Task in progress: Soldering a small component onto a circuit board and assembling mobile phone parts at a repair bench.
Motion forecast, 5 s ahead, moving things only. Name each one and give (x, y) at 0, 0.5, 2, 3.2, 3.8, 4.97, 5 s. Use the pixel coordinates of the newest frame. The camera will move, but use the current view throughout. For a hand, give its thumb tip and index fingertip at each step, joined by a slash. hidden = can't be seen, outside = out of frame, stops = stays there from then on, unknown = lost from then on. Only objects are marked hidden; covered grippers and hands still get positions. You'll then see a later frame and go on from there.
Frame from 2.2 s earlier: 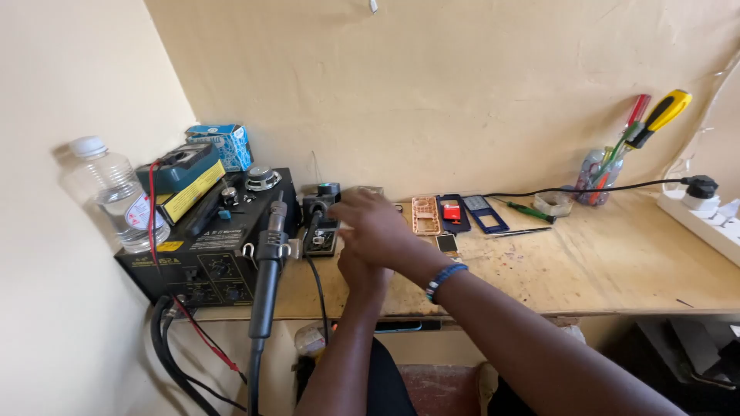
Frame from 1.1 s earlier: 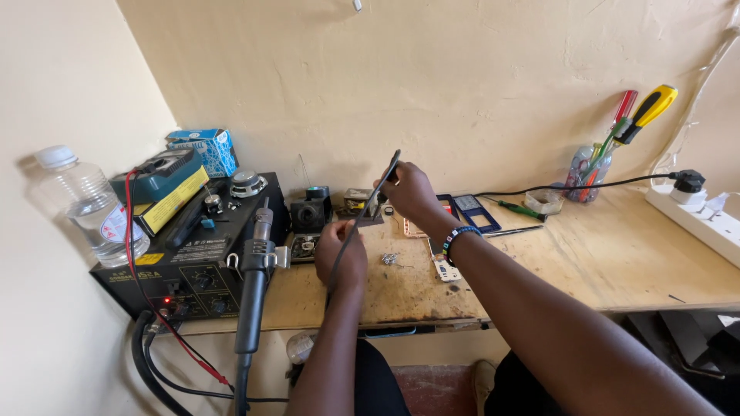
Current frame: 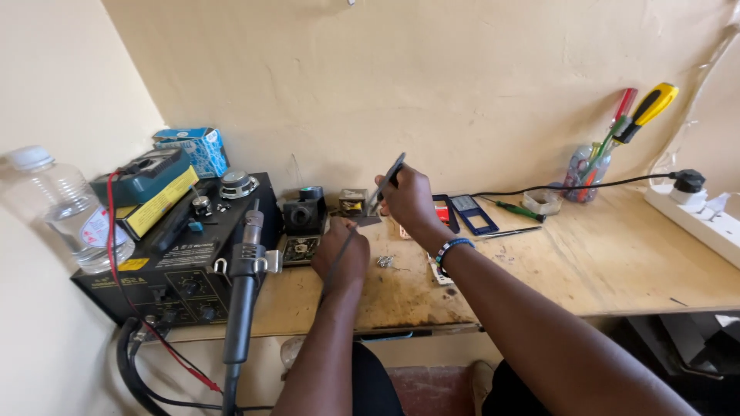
black corded soldering iron: (387, 187) (448, 202) (465, 226) (466, 231) stops
small tangle of solder wire: (386, 261) (386, 261) (394, 264) (403, 263) stops
left hand: (350, 225)/(354, 231) (364, 222)/(366, 223) (390, 260)/(396, 248) (405, 268)/(398, 267) (406, 272)/(399, 270) stops
right hand: (379, 179)/(382, 188) (446, 185)/(444, 197) (469, 204)/(463, 219) stops

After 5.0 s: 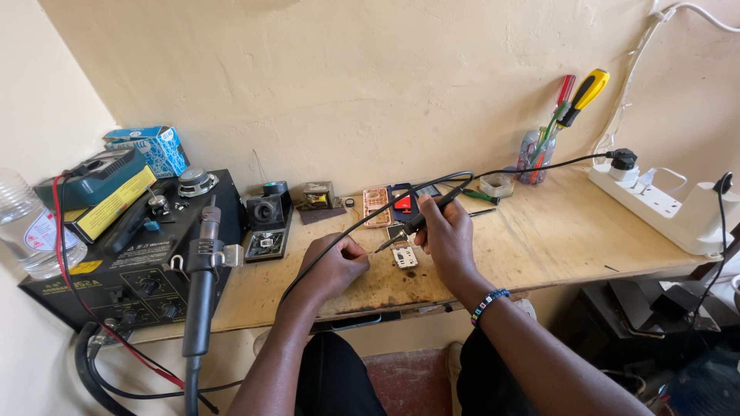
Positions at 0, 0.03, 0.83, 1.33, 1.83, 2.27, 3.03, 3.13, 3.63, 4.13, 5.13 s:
left hand: (373, 262)/(367, 261) (373, 262)/(367, 261) (373, 261)/(367, 260) (372, 261)/(367, 262) (372, 261)/(367, 262) (371, 262)/(368, 263) (370, 260)/(368, 261) (369, 260)/(366, 260) (363, 258)/(366, 259) (366, 258)/(364, 258) (361, 250)/(357, 250)

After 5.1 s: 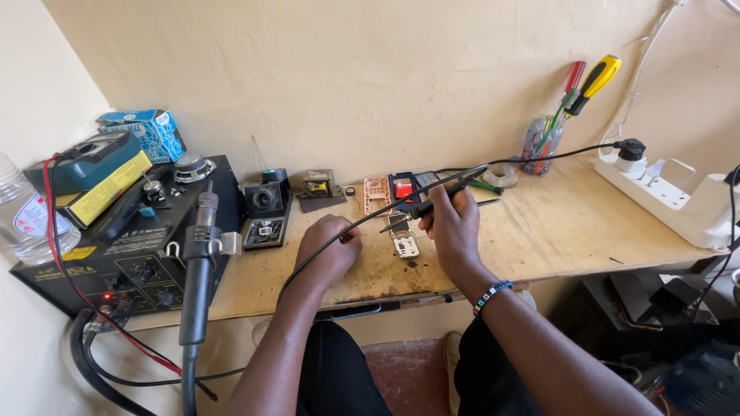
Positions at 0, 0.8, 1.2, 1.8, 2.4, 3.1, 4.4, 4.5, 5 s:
black corded soldering iron: (427, 206) (415, 206) (379, 177) (356, 166) (435, 185) (425, 193) stops
left hand: (361, 239)/(357, 238) (332, 221)/(319, 216) (306, 218)/(305, 209) (306, 218)/(306, 208) (350, 231)/(362, 230) (359, 237)/(364, 235) stops
right hand: (436, 187)/(429, 196) (422, 184)/(415, 199) (374, 164)/(377, 172) (348, 152)/(352, 159) (435, 162)/(429, 173) (423, 172)/(419, 185) stops

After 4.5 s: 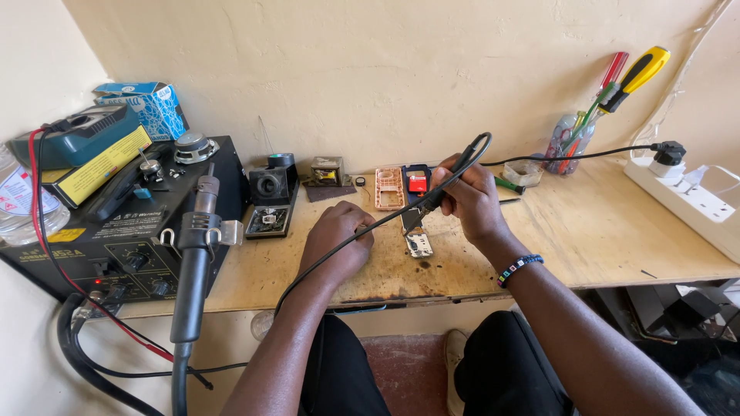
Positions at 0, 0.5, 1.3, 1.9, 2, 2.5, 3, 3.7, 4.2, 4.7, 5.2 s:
black corded soldering iron: (442, 191) (443, 190) (448, 180) (449, 180) (450, 180) (454, 178) (453, 178) (414, 179) stops
left hand: (366, 231)/(373, 227) (365, 231)/(372, 227) (361, 228)/(371, 218) (368, 228)/(378, 222) (366, 228)/(377, 221) (382, 229)/(386, 228) (387, 231)/(387, 231) (387, 219)/(386, 219) (385, 224)/(386, 221) (394, 224)/(393, 218) (392, 223)/(399, 218)
right hand: (439, 169)/(433, 181) (443, 167)/(436, 178) (451, 159)/(442, 171) (452, 159)/(443, 171) (453, 158)/(442, 170) (454, 160)/(445, 171) (451, 161)/(442, 171) (404, 197)/(398, 189) (401, 212)/(400, 198) stops

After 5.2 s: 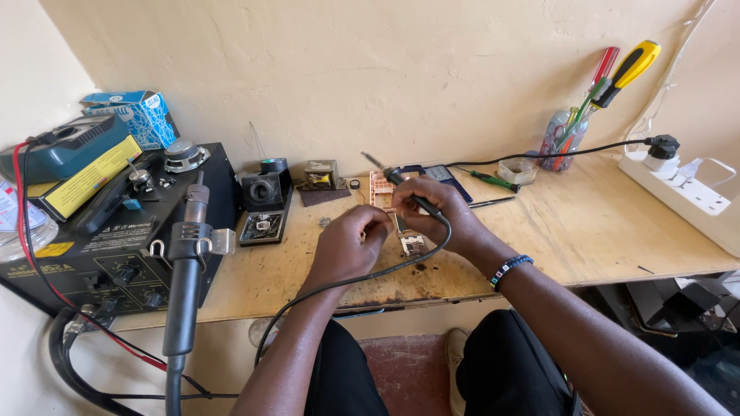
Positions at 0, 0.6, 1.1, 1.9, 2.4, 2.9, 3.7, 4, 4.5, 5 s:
black corded soldering iron: (402, 185) (421, 168) (422, 166) (402, 187) (402, 187) (399, 189) (416, 170) (438, 171) (439, 172) (432, 177)
tiny thin wire piece: (392, 217) hidden hidden (390, 220) (387, 219) (388, 218) (388, 226) (390, 228) (392, 232) (394, 235)
left hand: (386, 226)/(392, 221) (331, 200)/(331, 195) (351, 206)/(350, 201) (384, 229)/(387, 223) (384, 226)/(385, 221) (387, 226)/(386, 219) (385, 229)/(387, 225) (383, 237)/(389, 234) (383, 240)/(388, 235) (385, 231)/(393, 230)
right hand: (400, 212)/(393, 201) (410, 198)/(406, 188) (412, 196)/(408, 187) (396, 220)/(391, 205) (394, 220)/(391, 207) (390, 221)/(387, 206) (423, 165)/(402, 157) (457, 144)/(429, 161) (439, 158)/(434, 154) (437, 164)/(426, 155)

